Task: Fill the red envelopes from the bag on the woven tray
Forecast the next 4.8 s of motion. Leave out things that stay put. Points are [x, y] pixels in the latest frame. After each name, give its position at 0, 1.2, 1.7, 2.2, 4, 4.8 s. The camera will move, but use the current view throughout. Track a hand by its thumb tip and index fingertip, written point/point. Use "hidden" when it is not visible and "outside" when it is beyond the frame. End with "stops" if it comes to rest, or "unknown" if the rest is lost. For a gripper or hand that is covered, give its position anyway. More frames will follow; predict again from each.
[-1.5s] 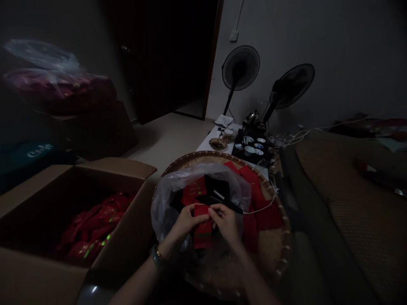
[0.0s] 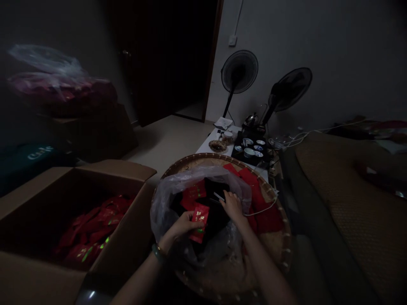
red foil envelope: [199, 223] [205, 217] [205, 214] [205, 214] [136, 202] hidden
black corded heat sealer: [223, 202] [220, 204] [221, 200] [226, 193] [224, 204] [224, 204]
left hand: [205, 226]/[204, 222] [213, 224]/[210, 216] [211, 232]/[204, 228] [213, 231]/[206, 227] [138, 203]/[145, 192] [193, 209]/[193, 206]
right hand: [221, 199]/[223, 192] [216, 208]/[219, 207] [218, 202]/[221, 203] [221, 194]/[224, 192] [204, 215]/[199, 217] [197, 210]/[198, 202]

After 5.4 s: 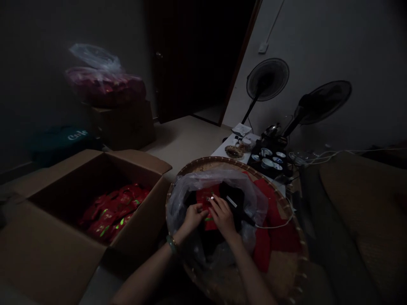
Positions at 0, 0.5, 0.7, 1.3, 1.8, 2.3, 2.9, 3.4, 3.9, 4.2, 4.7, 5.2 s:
red foil envelope: [209, 212] [208, 201] [213, 203] [216, 213] [214, 215] [212, 213] [206, 211] stops
left hand: [209, 212]/[210, 210] [203, 205]/[207, 199] [201, 201]/[201, 189] [207, 206]/[207, 212] [204, 208]/[204, 213] [213, 224]/[220, 210] [209, 218]/[211, 207] [206, 211]/[207, 209] [207, 209]/[207, 209] [206, 210]/[207, 211] [205, 208]/[205, 208] [205, 211]/[207, 206]
right hand: [212, 208]/[208, 198] [214, 203]/[213, 205] [223, 202]/[221, 202] [222, 212]/[218, 210] [224, 213]/[217, 216] [214, 216]/[209, 217] [224, 222]/[216, 207] [225, 220]/[219, 207] [222, 218]/[222, 210] [227, 212]/[224, 209] [225, 209]/[221, 207] [225, 209]/[220, 207]

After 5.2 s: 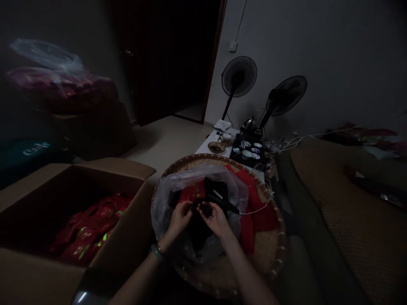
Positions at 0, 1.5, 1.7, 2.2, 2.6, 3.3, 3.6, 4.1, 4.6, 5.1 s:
red foil envelope: [189, 209] [192, 210] [193, 210] [192, 210] [192, 210] [191, 210] [192, 210] [197, 212] [197, 211] [200, 213]
left hand: [190, 210]/[192, 204] [193, 212]/[195, 206] [194, 213]/[196, 207] [193, 211]/[194, 206] [193, 212]/[194, 207] [193, 210]/[193, 206] [195, 209]/[194, 207] [202, 223]/[201, 211] [201, 216]/[203, 208] [199, 207]/[199, 205]
right hand: [209, 204]/[204, 203] [202, 214]/[195, 210] [201, 213]/[194, 211] [201, 212]/[194, 209] [198, 210]/[193, 203] [200, 212]/[193, 202] [202, 218]/[193, 203] [207, 209]/[198, 206] [201, 212]/[200, 214] [202, 208]/[202, 210]

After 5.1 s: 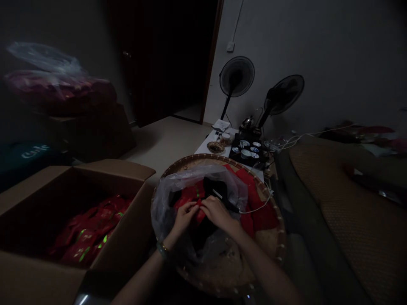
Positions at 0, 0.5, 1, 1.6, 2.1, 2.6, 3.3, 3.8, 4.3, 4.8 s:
left hand: [199, 207]/[199, 205] [197, 207]/[196, 208] [197, 207]/[196, 209] [195, 205]/[193, 206] [194, 204]/[193, 206] [193, 204]/[193, 205] [195, 204]/[194, 205] [199, 208]/[196, 204] [209, 229]/[204, 222] [204, 213]/[203, 212]
right hand: [202, 208]/[202, 210] [204, 209]/[201, 208] [206, 213]/[202, 209] [214, 193]/[214, 192] [202, 206]/[200, 203] [201, 210]/[200, 205] [199, 211]/[201, 210] [200, 205]/[201, 206] [197, 203]/[201, 208] [211, 194]/[209, 192]

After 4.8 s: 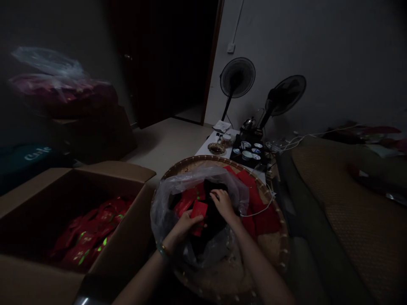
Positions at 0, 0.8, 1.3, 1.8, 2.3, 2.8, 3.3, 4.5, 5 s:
red foil envelope: [198, 217] [197, 214] [204, 215] [204, 217] [205, 219] [204, 219] [204, 217] [200, 220] [79, 243]
black corded heat sealer: [223, 202] [222, 199] [214, 201] [216, 202] [217, 203] [216, 204] [216, 205] [222, 209] [222, 209]
left hand: [204, 217]/[203, 215] [203, 215]/[202, 212] [212, 214]/[210, 211] [204, 202]/[205, 198] [203, 202]/[205, 200] [206, 206]/[206, 200] [210, 215]/[208, 209] [194, 207]/[199, 207] [188, 208]/[188, 200]
right hand: [211, 197]/[209, 195] [220, 206]/[219, 193] [212, 208]/[209, 199] [212, 207]/[209, 200] [211, 209]/[209, 202] [211, 208]/[208, 201] [212, 210]/[210, 203] [202, 218]/[201, 212] [177, 199]/[175, 188]

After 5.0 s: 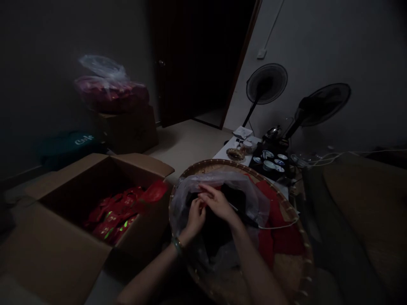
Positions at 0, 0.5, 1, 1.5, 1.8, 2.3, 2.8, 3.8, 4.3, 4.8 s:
red foil envelope: hidden [208, 199] [213, 203] [211, 209] [211, 210] [213, 211] [214, 208] [212, 210] [207, 210] [208, 211]
left hand: [205, 206]/[206, 199] [200, 205]/[204, 200] [204, 211]/[208, 207] [208, 206]/[209, 204] [209, 206]/[209, 204] [209, 207]/[209, 205] [208, 209]/[210, 205] [202, 210]/[207, 202] [211, 211]/[213, 211] [213, 216]/[214, 208]
right hand: [200, 195]/[197, 184] [211, 205]/[212, 195] [216, 201]/[215, 196] [219, 204]/[219, 194] [219, 205]/[219, 194] [222, 204]/[222, 194] [220, 202]/[220, 204] [218, 207]/[211, 211] [210, 224]/[203, 220] [210, 216]/[207, 211]

